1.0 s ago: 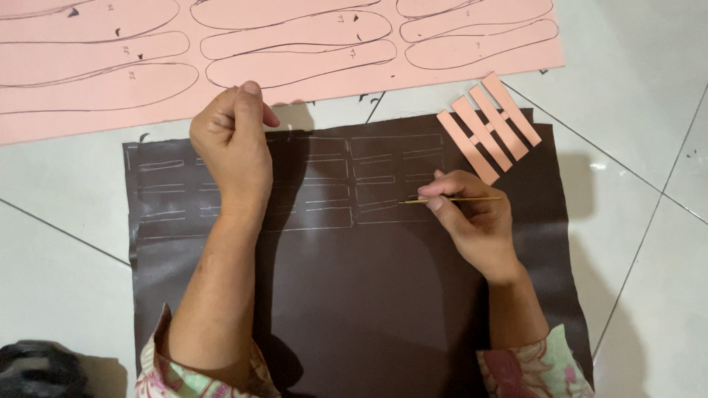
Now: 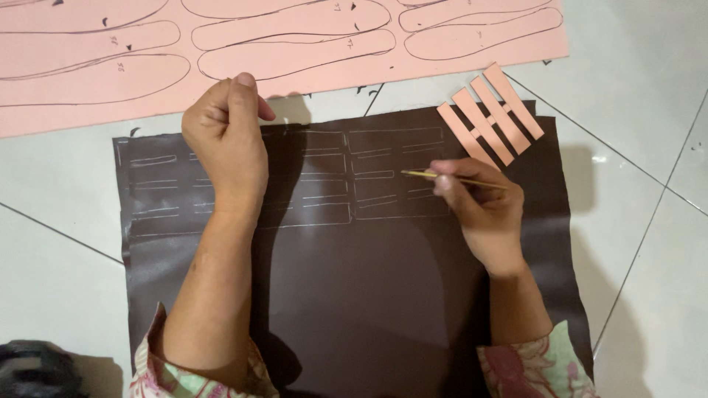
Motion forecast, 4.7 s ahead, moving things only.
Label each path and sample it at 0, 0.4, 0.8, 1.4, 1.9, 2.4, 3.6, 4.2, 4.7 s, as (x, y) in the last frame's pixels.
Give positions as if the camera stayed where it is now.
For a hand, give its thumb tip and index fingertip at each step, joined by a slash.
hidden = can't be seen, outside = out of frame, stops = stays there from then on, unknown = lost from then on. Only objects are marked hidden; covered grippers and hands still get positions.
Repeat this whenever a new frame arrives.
pink slotted template: (490, 118) (489, 116) (488, 117) (488, 118) (482, 128) (445, 125) (475, 139) (470, 157) (468, 158)
thin gold pen refill: (454, 179) (518, 149) (530, 142) hidden hidden (469, 148) hidden (510, 163) (512, 165)
left hand: (243, 76)/(262, 121) (243, 75)/(262, 119) (243, 76)/(259, 120) (197, 70)/(160, 36) (278, 109)/(262, 85) (387, 157)/(395, 148) (428, 167)/(424, 149) (446, 207)/(441, 149) (439, 187)/(440, 148)
right hand: (442, 180)/(438, 167) (529, 142)/(514, 134) (555, 138)/(529, 146) (553, 147)/(540, 167) (520, 159)/(480, 145) (448, 144)/(442, 164) (459, 178)/(486, 179) (472, 170)/(512, 140) (477, 162)/(508, 147)

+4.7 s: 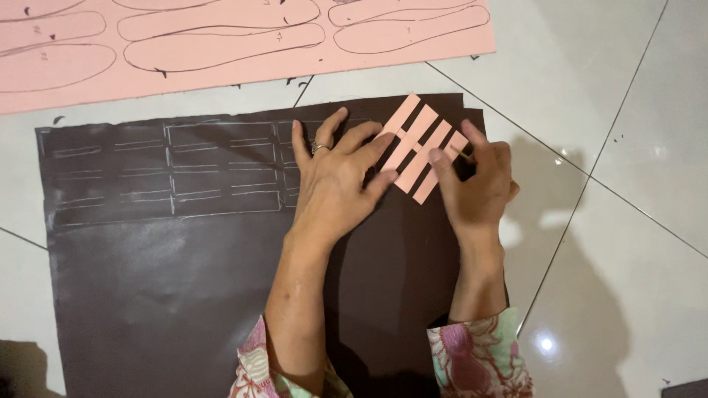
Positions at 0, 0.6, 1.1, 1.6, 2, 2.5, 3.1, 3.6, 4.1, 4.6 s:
thin gold pen refill: (464, 156) (473, 158) (481, 156) (472, 154) stops
left hand: (390, 177)/(389, 139) (399, 189)/(392, 153) (364, 150)/(363, 133) (401, 195)/(387, 141) (399, 193)/(388, 151) (410, 193)/(412, 159) (400, 181)/(395, 151) (397, 183)/(392, 153) (447, 201)/(440, 154) (445, 202)/(428, 147)
right hand: (430, 153)/(460, 139) (440, 159)/(465, 171) (446, 159)/(470, 158) (435, 165)/(467, 136) (434, 163)/(463, 140) (434, 166)/(459, 137) (432, 165)/(458, 137) (432, 166)/(457, 138) (436, 165)/(459, 137) (448, 157)/(469, 135)

